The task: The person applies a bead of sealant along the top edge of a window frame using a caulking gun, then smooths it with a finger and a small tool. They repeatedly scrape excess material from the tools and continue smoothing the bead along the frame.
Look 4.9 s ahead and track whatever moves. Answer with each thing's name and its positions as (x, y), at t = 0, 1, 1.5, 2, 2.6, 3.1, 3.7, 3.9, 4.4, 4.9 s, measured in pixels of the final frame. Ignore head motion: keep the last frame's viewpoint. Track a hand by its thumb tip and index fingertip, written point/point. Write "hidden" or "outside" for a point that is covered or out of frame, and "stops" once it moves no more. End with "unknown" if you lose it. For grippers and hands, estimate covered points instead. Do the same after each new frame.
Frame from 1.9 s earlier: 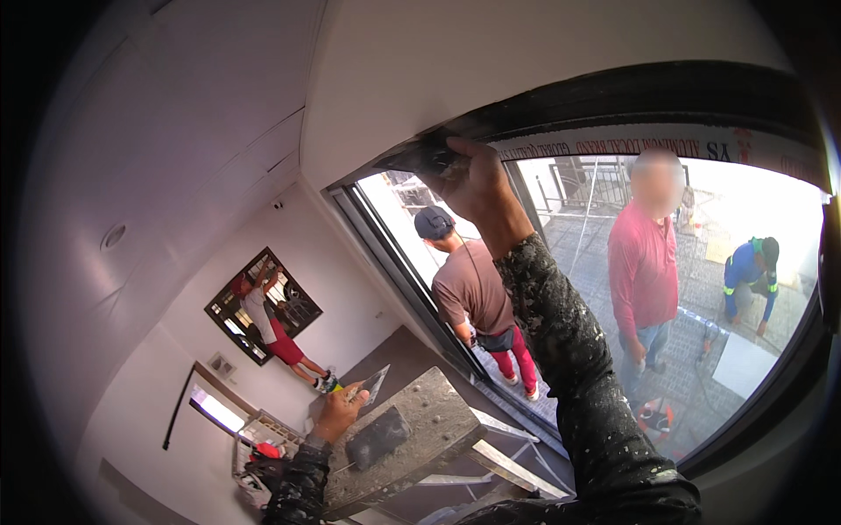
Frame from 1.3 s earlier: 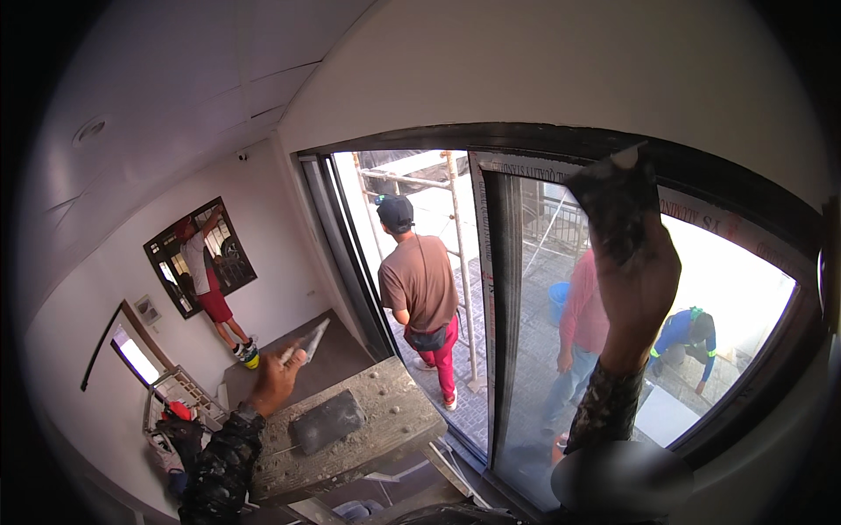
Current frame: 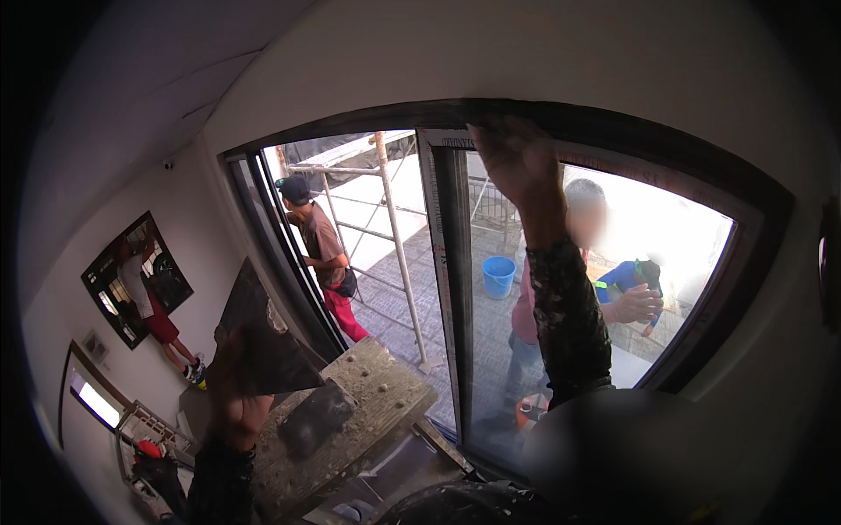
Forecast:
flat metal putty scraper: (250, 312) (490, 150) (563, 155) (406, 119) (518, 116) (598, 204) (389, 104) (383, 82) (398, 128) (413, 172)
flat metal putty scraper: (282, 364) (298, 332) (315, 357) (305, 356) (300, 355) (298, 338) (357, 298) (362, 303) (367, 305) (306, 284)
left hand: (228, 338)/(248, 323) (299, 344)/(299, 325) (314, 364)/(315, 349) (302, 363)/(294, 351) (301, 365)/(289, 356) (292, 339)/(291, 342) (333, 290)/(348, 284) (346, 293)/(357, 289) (348, 296)/(366, 290) (288, 275)/(302, 266)
right hand: (517, 112)/(500, 101) (530, 152)/(508, 142) (589, 183)/(575, 168) (436, 125)/(418, 113) (558, 119)/(534, 101) (606, 231)/(590, 202) (425, 123)/(399, 118) (402, 71)/(414, 62) (628, 82)/(596, 64) (437, 177)/(427, 173)

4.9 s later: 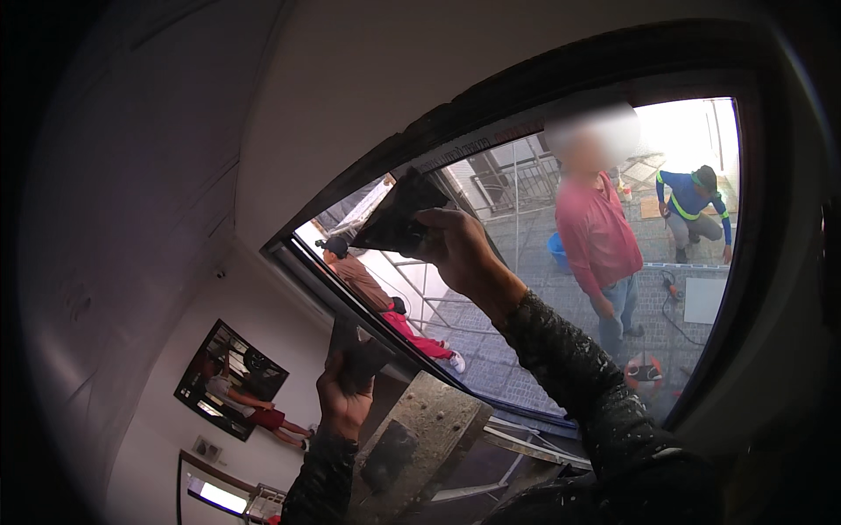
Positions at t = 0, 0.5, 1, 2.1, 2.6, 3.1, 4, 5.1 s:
flat metal putty scraper: (401, 220) (386, 157) (528, 153) (389, 290) (386, 178) (375, 165) (373, 161) (340, 193)
flat metal putty scraper: (356, 354) (323, 383) (343, 383) (348, 368) (376, 378) (381, 377) stops
left hand: (337, 352)/(347, 340) (301, 381)/(312, 370) (320, 381)/(334, 369) (356, 389)/(351, 372) (375, 387)/(374, 377) (378, 387)/(378, 376) stops
right hand: (425, 215)/(416, 214) (422, 143)/(404, 140) (573, 172)/(543, 157) (408, 280)/(389, 274) (387, 194)/(383, 185) (356, 179)/(375, 155) (345, 178)/(380, 152) (326, 213)/(349, 176)

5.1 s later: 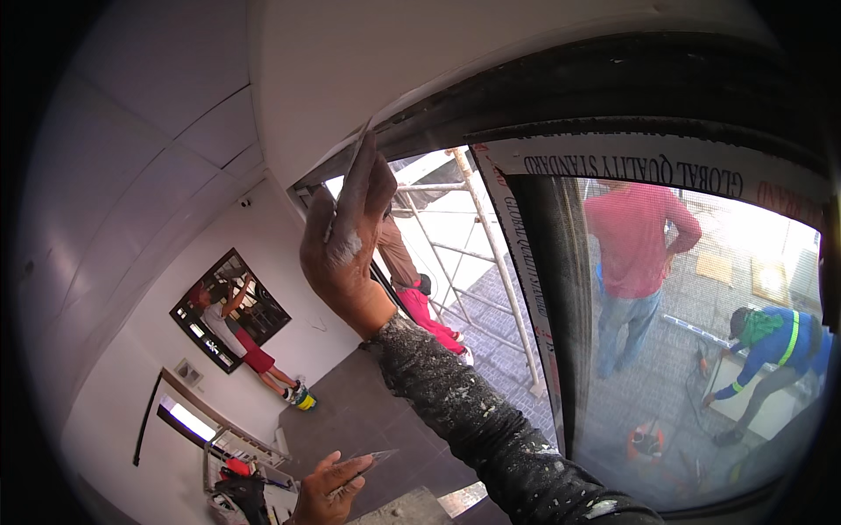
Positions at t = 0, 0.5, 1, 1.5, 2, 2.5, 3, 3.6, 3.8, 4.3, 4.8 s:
flat metal putty scraper: (359, 157) (449, 114) (495, 115) (443, 114) (505, 111) (410, 163) (378, 147) (431, 140) (672, 157) (329, 465) (402, 359)
flat metal putty scraper: (371, 462) (373, 465) (374, 464) (376, 465) (379, 467) (374, 471) (374, 469) (378, 467) (371, 474) (306, 423) (257, 410)
left hand: (362, 478)/(367, 459) (365, 479)/(370, 461) (365, 479)/(369, 461) (368, 479)/(373, 461) (371, 482)/(376, 463) (367, 483)/(373, 466) (368, 483)/(373, 465) (371, 483)/(374, 464) (367, 483)/(371, 466) (291, 452)/(323, 428) (223, 423)/(232, 390)
right hand: (324, 191)/(382, 128) (386, 148)/(478, 87) (444, 155)/(531, 107) (378, 145)/(492, 85) (435, 141)/(534, 92) (382, 199)/(444, 137) (342, 189)/(412, 123) (540, 103)/(491, 69) (770, 202)/(757, 136) (404, 497)/(331, 509) (422, 364)/(409, 339)

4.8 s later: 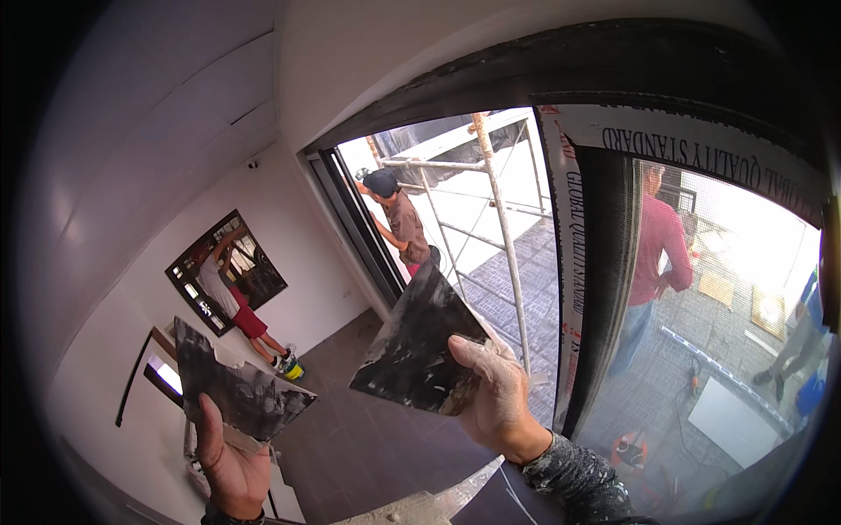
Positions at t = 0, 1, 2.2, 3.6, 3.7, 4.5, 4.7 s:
flat metal putty scraper: (420, 344) (502, 111) (462, 48) (432, 105) (459, 97) (406, 119) (512, 66)
flat metal putty scraper: (239, 390) (330, 446) (333, 424) (346, 461) (347, 461) (347, 459) (357, 457)
left hand: (198, 403)/(212, 362) (321, 465)/(327, 444) (323, 441)/(330, 421) (337, 475)/(345, 456) (338, 475)/(346, 456) (344, 471)/(350, 451) (346, 472)/(353, 453)
right hand: (447, 352)/(430, 320) (480, 151)/(495, 109) (422, 69)/(486, 37) (385, 145)/(472, 87) (404, 132)/(490, 80) (371, 141)/(445, 77) (455, 90)/(553, 62)

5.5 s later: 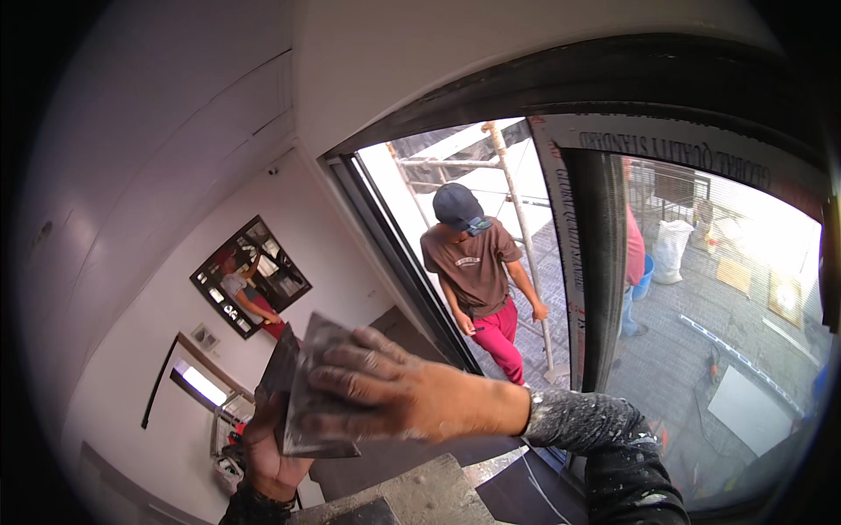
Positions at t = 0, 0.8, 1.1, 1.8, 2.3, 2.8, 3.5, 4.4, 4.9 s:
flat metal putty scraper: (322, 383) (477, 168) (483, 112) (404, 136) (439, 100) (460, 102) (447, 104) (269, 412) (315, 495)
flat metal putty scraper: (280, 374) (341, 398) (345, 393) (344, 393) (351, 388) (355, 389) (331, 402) (258, 375) (254, 483)
left hand: (268, 395)/(295, 368) (333, 419)/(337, 393) (342, 413)/(340, 394) (342, 410)/(341, 393) (345, 410)/(345, 393) (349, 409)/(351, 391) (333, 414)/(334, 395) (247, 407)/(265, 379) (248, 502)/(229, 479)
right hand: (378, 415)/(312, 416) (482, 195)/(478, 161) (474, 130)/(483, 100) (380, 163)/(423, 115) (405, 128)/(452, 89) (425, 109)/(475, 82) (424, 122)/(464, 91) (333, 440)/(258, 433) (331, 469)/(292, 444)

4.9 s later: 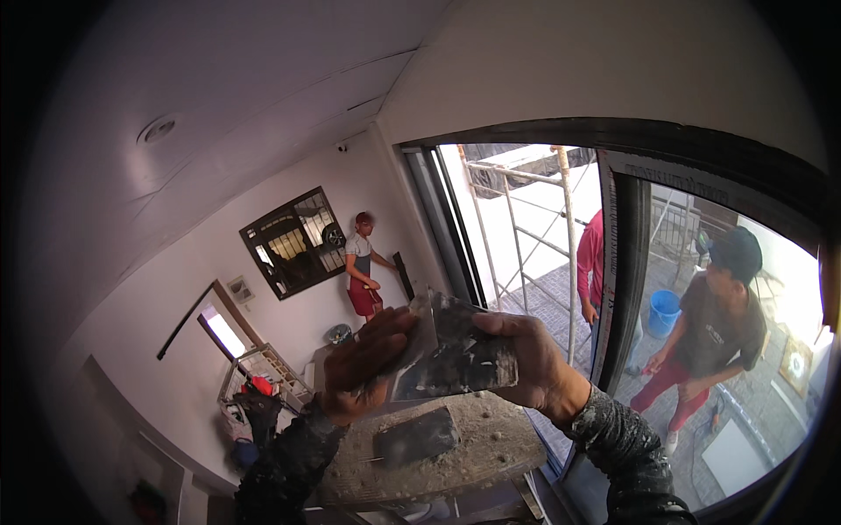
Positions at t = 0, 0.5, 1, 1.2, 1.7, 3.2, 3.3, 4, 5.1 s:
flat metal putty scraper: (453, 352) (540, 153) (539, 136) (520, 151) (527, 177) (529, 135) (534, 139) (549, 136) (468, 319)
flat metal putty scraper: (414, 335) (389, 349) (398, 353) (398, 357) (400, 357) (399, 363) (400, 363) (399, 365) (376, 381)
left hand: (390, 359)/(397, 328) (387, 368)/(391, 352) (392, 370)/(395, 356) (393, 370)/(395, 355) (395, 372)/(396, 357) (394, 376)/(393, 362) (394, 376)/(393, 362) (398, 374)/(397, 361) (346, 378)/(369, 354)
right hand: (483, 319)/(442, 314) (556, 152)/(546, 147) (549, 134)/(550, 125) (527, 151)/(532, 134) (538, 175)/(534, 165) (541, 129)/(536, 129) (540, 138)/(538, 131) (593, 125)/(577, 115) (492, 350)/(455, 337)

